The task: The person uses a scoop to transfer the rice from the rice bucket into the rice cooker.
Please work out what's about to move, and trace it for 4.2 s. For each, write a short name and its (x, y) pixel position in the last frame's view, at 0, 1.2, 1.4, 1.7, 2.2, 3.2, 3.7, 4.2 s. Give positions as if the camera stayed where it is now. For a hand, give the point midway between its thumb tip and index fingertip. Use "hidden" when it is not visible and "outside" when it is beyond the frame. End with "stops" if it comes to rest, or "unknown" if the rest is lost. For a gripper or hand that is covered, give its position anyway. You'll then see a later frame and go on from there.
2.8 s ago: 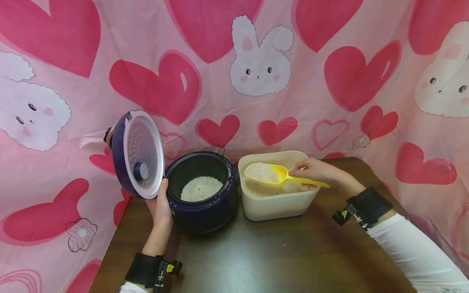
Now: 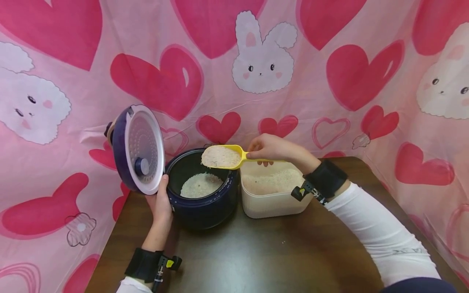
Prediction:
yellow plastic scoop: (235, 156) (229, 156) (228, 157) (228, 155) (225, 153) (223, 153) (222, 152) (229, 153)
right hand: (248, 159) (243, 159) (242, 159) (241, 158) (238, 157) (237, 157) (238, 159) (247, 160)

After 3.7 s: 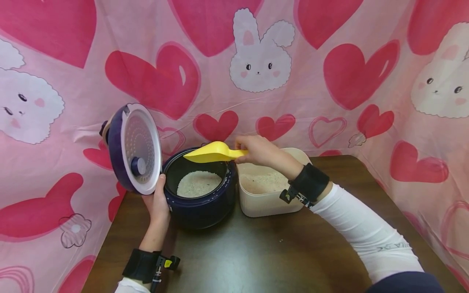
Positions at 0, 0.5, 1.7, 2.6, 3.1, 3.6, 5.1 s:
yellow plastic scoop: (220, 151) (227, 152) (285, 161) (297, 171) (294, 178) (293, 181) (274, 183)
right hand: (236, 158) (245, 159) (301, 165) (307, 170) (302, 180) (297, 181) (283, 184)

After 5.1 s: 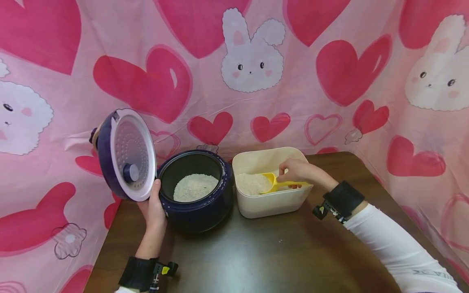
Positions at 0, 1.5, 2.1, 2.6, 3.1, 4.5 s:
yellow plastic scoop: (271, 182) (280, 171) (282, 170) (279, 167) (262, 163) (219, 159)
right hand: (280, 183) (296, 174) (300, 173) (296, 172) (278, 166) (231, 161)

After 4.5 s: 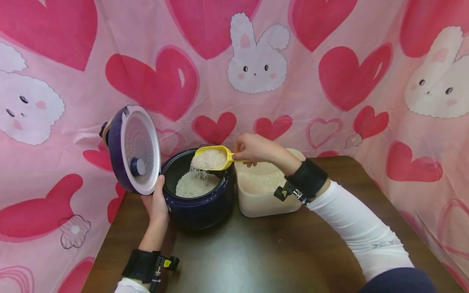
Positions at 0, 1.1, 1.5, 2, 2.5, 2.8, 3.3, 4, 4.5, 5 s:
yellow plastic scoop: (223, 157) (216, 152) (216, 152) (213, 153) (224, 156) (241, 158) (266, 161) (290, 165) (292, 172) (290, 177)
right hand: (234, 159) (227, 157) (226, 155) (230, 157) (243, 162) (261, 164) (284, 167) (304, 168) (300, 172) (295, 180)

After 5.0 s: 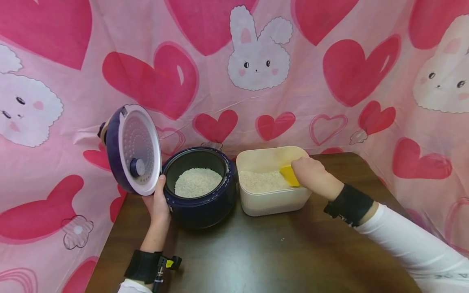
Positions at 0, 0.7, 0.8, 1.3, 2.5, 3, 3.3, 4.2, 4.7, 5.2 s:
yellow plastic scoop: (293, 176) (286, 178) (285, 178) (276, 180) (272, 183) (273, 179) (275, 176) (284, 171) (273, 166) (250, 161)
right hand: (298, 179) (294, 179) (292, 179) (287, 180) (280, 182) (284, 179) (289, 177) (300, 175) (289, 169) (266, 164)

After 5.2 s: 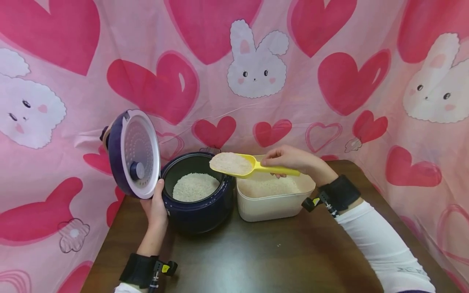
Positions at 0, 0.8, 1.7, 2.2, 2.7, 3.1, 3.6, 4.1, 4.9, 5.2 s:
yellow plastic scoop: (248, 165) (227, 161) (218, 158) (216, 155) (217, 158) (214, 160) (222, 161) (247, 166) (274, 179) (276, 184)
right hand: (263, 168) (238, 163) (227, 161) (226, 159) (227, 162) (229, 165) (238, 166) (259, 170) (285, 182) (285, 186)

